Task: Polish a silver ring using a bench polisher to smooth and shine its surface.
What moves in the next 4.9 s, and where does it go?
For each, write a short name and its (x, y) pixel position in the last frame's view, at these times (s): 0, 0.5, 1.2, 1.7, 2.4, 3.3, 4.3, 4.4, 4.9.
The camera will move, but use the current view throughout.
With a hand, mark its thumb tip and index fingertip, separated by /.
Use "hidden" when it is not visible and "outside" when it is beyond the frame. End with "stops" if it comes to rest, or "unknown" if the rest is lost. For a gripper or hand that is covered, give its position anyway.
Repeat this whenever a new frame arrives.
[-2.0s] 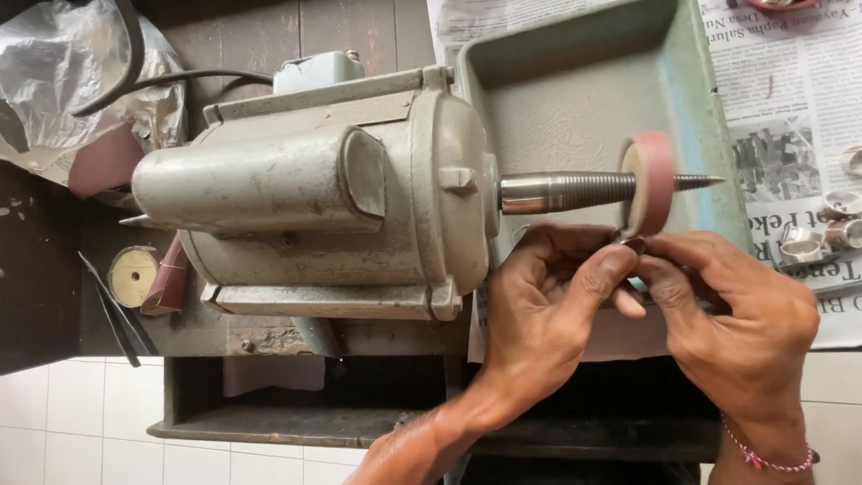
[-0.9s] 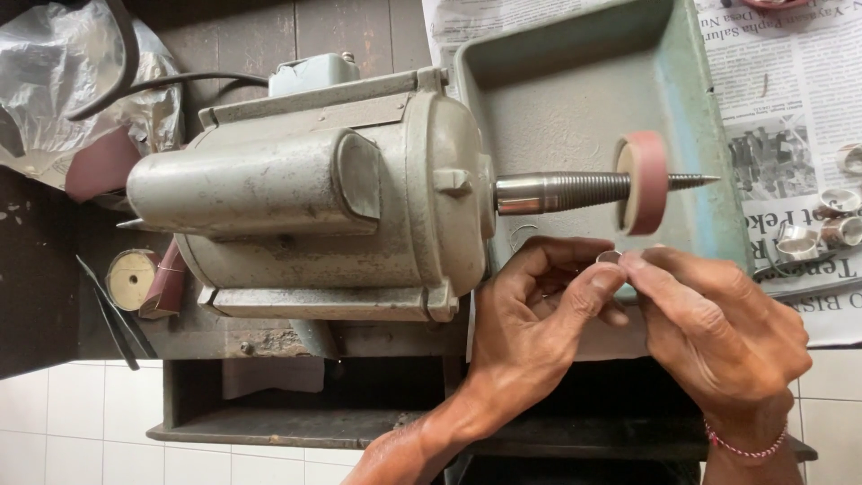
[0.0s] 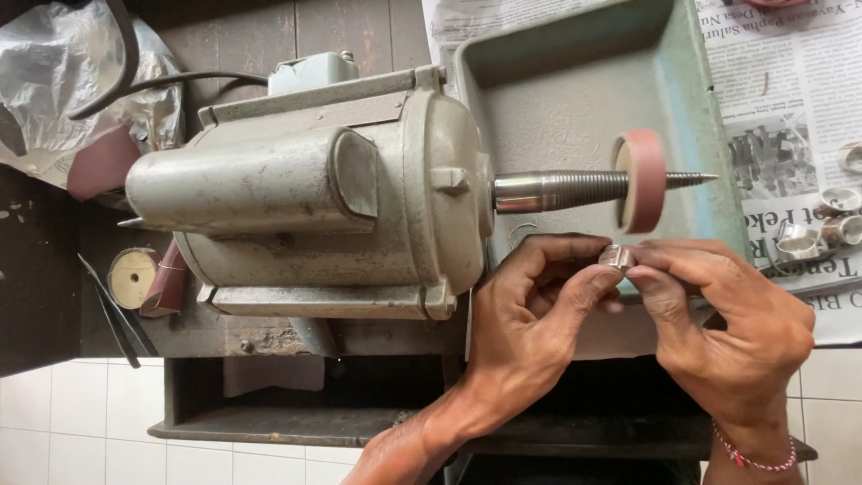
silver ring: (617, 257) (613, 242) (607, 227) (607, 223) (609, 233) (607, 226) (630, 270) (628, 271) (617, 252)
left hand: (609, 271)/(603, 252) (607, 256)/(600, 245) (602, 237)/(594, 228) (608, 230)/(596, 225) (604, 245)/(593, 232) (610, 235)/(603, 228) (621, 292)/(617, 250) (619, 289)/(618, 254) (612, 270)/(600, 255)
right hand: (639, 259)/(643, 264) (634, 251)/(628, 243) (631, 240)/(626, 243) (630, 236)/(627, 247) (632, 241)/(626, 245) (635, 238)/(632, 247) (655, 275)/(650, 265) (650, 272)/(650, 263) (635, 261)/(632, 249)

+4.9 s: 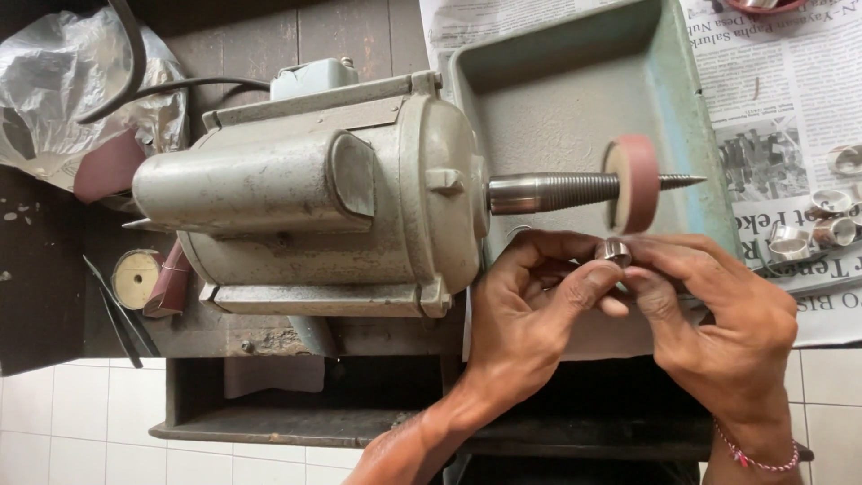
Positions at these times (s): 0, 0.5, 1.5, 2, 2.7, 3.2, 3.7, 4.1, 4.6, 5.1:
silver ring: (614, 252) (609, 236) (612, 237) (608, 231) (612, 263) (617, 263) (629, 269) (620, 251) (616, 239) (615, 235)
left hand: (608, 269)/(598, 255) (604, 247)/(593, 236) (606, 247)/(596, 238) (609, 240)/(594, 232) (623, 292)/(601, 273) (625, 294)/(607, 271) (631, 296)/(616, 264) (614, 270)/(610, 252) (609, 248)/(609, 232) (609, 245)/(608, 234)
right hand: (631, 260)/(629, 249) (626, 250)/(622, 242) (629, 248)/(623, 243) (626, 246)/(621, 244) (634, 260)/(626, 250) (640, 273)/(644, 267) (651, 268)/(655, 268) (643, 255)/(641, 244) (635, 249)/(636, 252) (632, 242)/(638, 247)

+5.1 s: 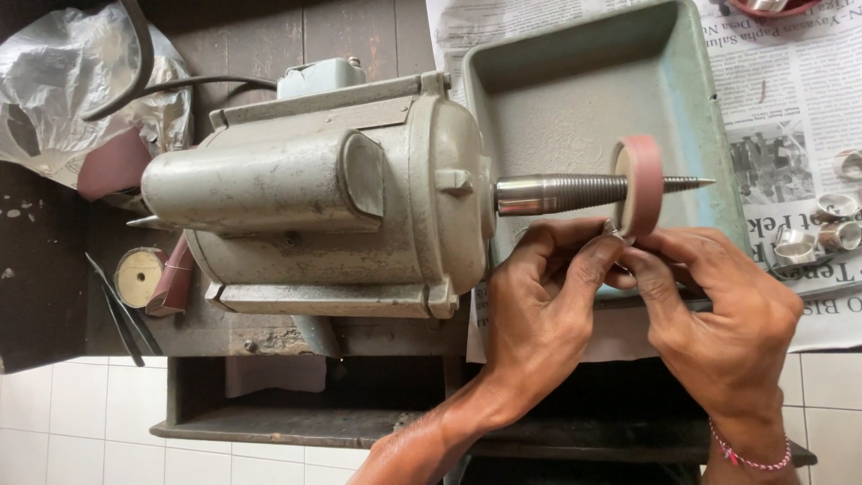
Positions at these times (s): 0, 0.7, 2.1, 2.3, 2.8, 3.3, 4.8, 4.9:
silver ring: (617, 232) (623, 247) (628, 242) (630, 258) (637, 278) (628, 274) (635, 270) (636, 265)
left hand: (611, 242)/(610, 231) (609, 251)/(613, 240) (633, 254)/(631, 252) (632, 277)/(628, 270) (638, 298)/(635, 288) (631, 295)/(623, 283) (625, 289)/(616, 254) (627, 284)/(619, 250)
right hand: (634, 239)/(640, 245) (643, 247)/(643, 253) (664, 248)/(649, 246) (670, 261)/(650, 259) (672, 277)/(657, 259) (652, 282)/(646, 264) (649, 265)/(669, 258) (655, 273)/(675, 257)

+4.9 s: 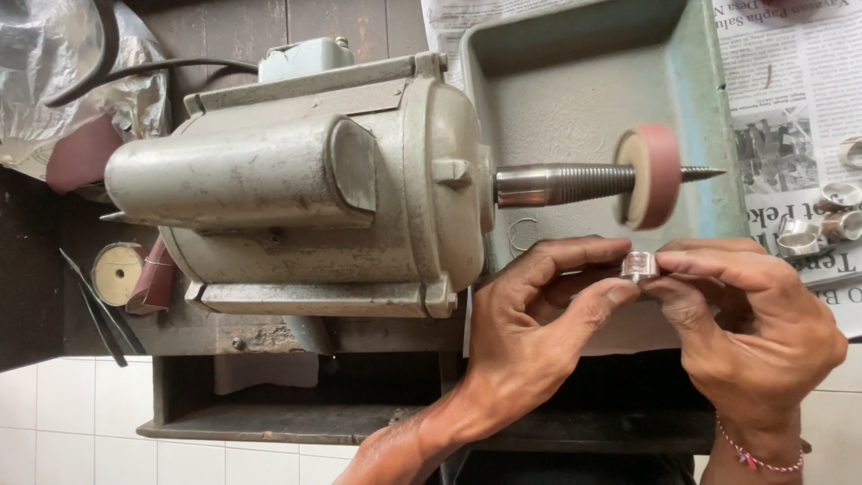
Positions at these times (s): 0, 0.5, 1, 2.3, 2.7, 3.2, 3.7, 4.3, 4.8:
silver ring: (638, 265) (617, 250) (611, 239) (605, 224) (601, 226) (622, 251) (631, 264) (618, 259) (617, 253)
left hand: (631, 288)/(622, 250) (611, 269)/(602, 246) (600, 254)/(597, 233) (599, 233)/(594, 222) (596, 235)/(588, 225) (613, 270)/(605, 244) (621, 284)/(613, 253) (628, 282)/(600, 270) (618, 277)/(585, 236)
right hand: (658, 273)/(678, 257) (640, 253)/(641, 244) (633, 246)/(638, 243) (632, 235)/(632, 230) (622, 241)/(623, 230) (641, 255)/(645, 248) (639, 257)/(651, 254) (629, 268)/(645, 245) (639, 255)/(631, 247)

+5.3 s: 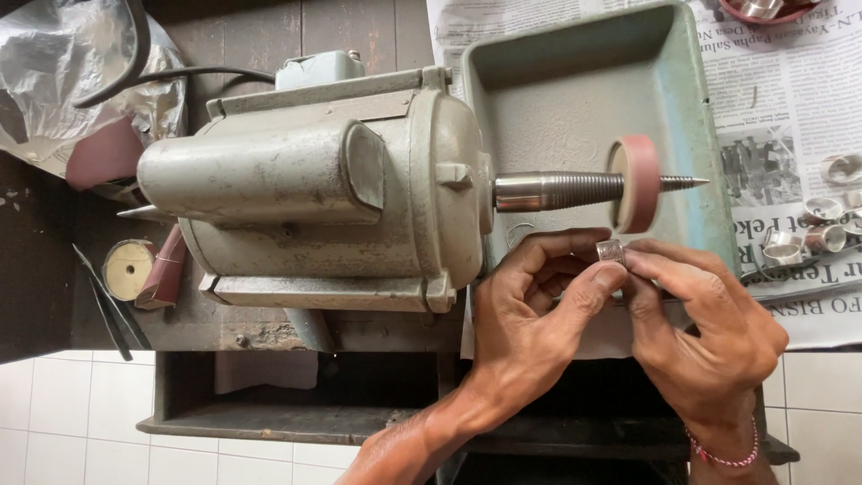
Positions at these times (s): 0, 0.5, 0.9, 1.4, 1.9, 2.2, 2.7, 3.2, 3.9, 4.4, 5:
left hand: (614, 271)/(604, 245) (606, 258)/(601, 233) (603, 255)/(602, 232) (605, 251)/(605, 236) (606, 267)/(602, 241) (604, 261)/(603, 241) (602, 255)/(600, 239) (603, 261)/(599, 236) (606, 267)/(596, 232) (602, 253)/(594, 223) (599, 251)/(592, 227)
right hand: (644, 259)/(634, 262) (637, 255)/(631, 252) (628, 249)/(630, 248) (632, 250)/(633, 247) (631, 257)/(628, 257) (633, 251)/(630, 251) (637, 247)/(632, 247) (638, 258)/(629, 255) (632, 252)/(630, 255) (636, 248)/(629, 249) (634, 242)/(631, 247)

